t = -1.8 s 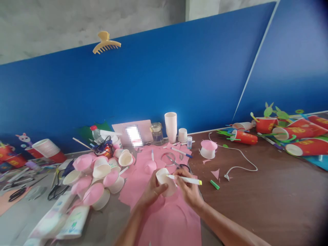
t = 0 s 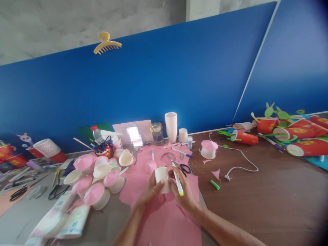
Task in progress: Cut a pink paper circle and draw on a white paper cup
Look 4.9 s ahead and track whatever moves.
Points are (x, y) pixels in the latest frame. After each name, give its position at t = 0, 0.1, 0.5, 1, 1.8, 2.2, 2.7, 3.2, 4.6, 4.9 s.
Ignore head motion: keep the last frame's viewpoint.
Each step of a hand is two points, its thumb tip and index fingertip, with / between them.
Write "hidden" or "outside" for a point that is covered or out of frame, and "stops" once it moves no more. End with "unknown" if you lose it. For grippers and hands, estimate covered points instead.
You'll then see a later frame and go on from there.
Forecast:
white marker with yellow end: (178, 181) (178, 181) (178, 182) (184, 185) (175, 196) (175, 195) (180, 191) stops
right hand: (172, 178)/(169, 169) (171, 179)/(169, 169) (172, 180)/(169, 171) (177, 178)/(171, 174) (168, 194)/(160, 188) (168, 192)/(161, 186) (172, 185)/(167, 179) stops

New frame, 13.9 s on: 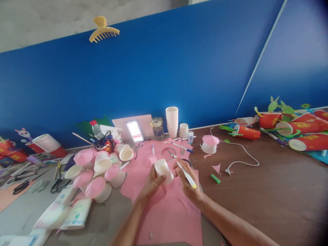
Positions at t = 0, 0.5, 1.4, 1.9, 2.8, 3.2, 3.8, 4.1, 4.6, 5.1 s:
white marker with yellow end: (187, 176) (180, 176) (182, 178) stops
left hand: (165, 175)/(163, 166) (162, 174)/(165, 164) (165, 172)/(161, 167) (168, 182)/(159, 159) stops
right hand: (179, 169)/(175, 162) (172, 174)/(170, 163) (175, 173)/(169, 171) (174, 173)/(170, 170) (174, 174)/(169, 174) (173, 173)/(171, 175) (174, 173)/(171, 176) (173, 173)/(170, 175) (173, 173)/(171, 177) (173, 174)/(175, 181)

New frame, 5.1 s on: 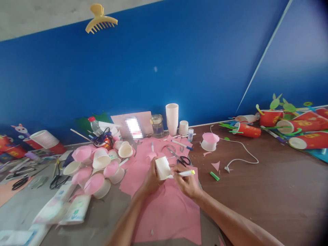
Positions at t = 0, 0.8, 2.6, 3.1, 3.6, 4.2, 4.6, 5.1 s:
white paper cup: (163, 168) (163, 168) (159, 166) (151, 159) (155, 163) (160, 166) (166, 159) (169, 155)
white marker with yellow end: (182, 174) (182, 170) (190, 161) (177, 172) (179, 171) (176, 172) (180, 169) (180, 165)
left hand: (167, 177)/(159, 158) (168, 176)/(159, 159) (165, 173)/(157, 157) (157, 164)/(149, 155) (162, 170)/(151, 155) (165, 175)/(154, 156) (166, 177)/(155, 154) (163, 178)/(159, 177)
right hand: (173, 171)/(175, 178) (173, 166)/(172, 171) (183, 156)/(179, 154) (172, 170)/(167, 161) (173, 169)/(169, 158) (173, 172)/(167, 159) (177, 169)/(172, 157) (181, 164)/(174, 153)

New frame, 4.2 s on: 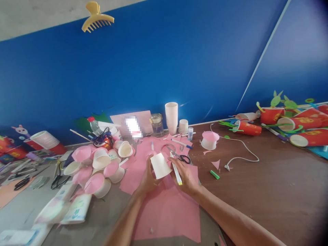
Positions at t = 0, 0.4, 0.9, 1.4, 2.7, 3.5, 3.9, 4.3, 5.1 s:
white paper cup: (160, 165) (166, 158) (169, 154) (169, 157) (157, 157) stops
white marker with yellow end: (176, 171) (180, 168) (180, 164) (180, 163) (176, 180) (175, 184) (179, 182) (179, 182) (178, 154)
yellow marker cap: (160, 175) (160, 175) (160, 175) (156, 165) (156, 168) (160, 171) (163, 172) (161, 171) (181, 146)
left hand: (165, 174)/(154, 155) (166, 176)/(155, 154) (163, 177)/(159, 176) (157, 165)/(158, 166) (152, 164)/(155, 168) (157, 166)/(161, 171) (160, 167)/(164, 175) (159, 166)/(164, 170) (151, 164)/(151, 157)
right hand: (173, 171)/(167, 158) (177, 168)/(172, 156) (181, 163)/(174, 152) (179, 164)/(174, 153) (171, 179)/(168, 176) (168, 181)/(160, 180) (170, 178)/(162, 180) (169, 177)/(161, 180) (183, 161)/(179, 148)

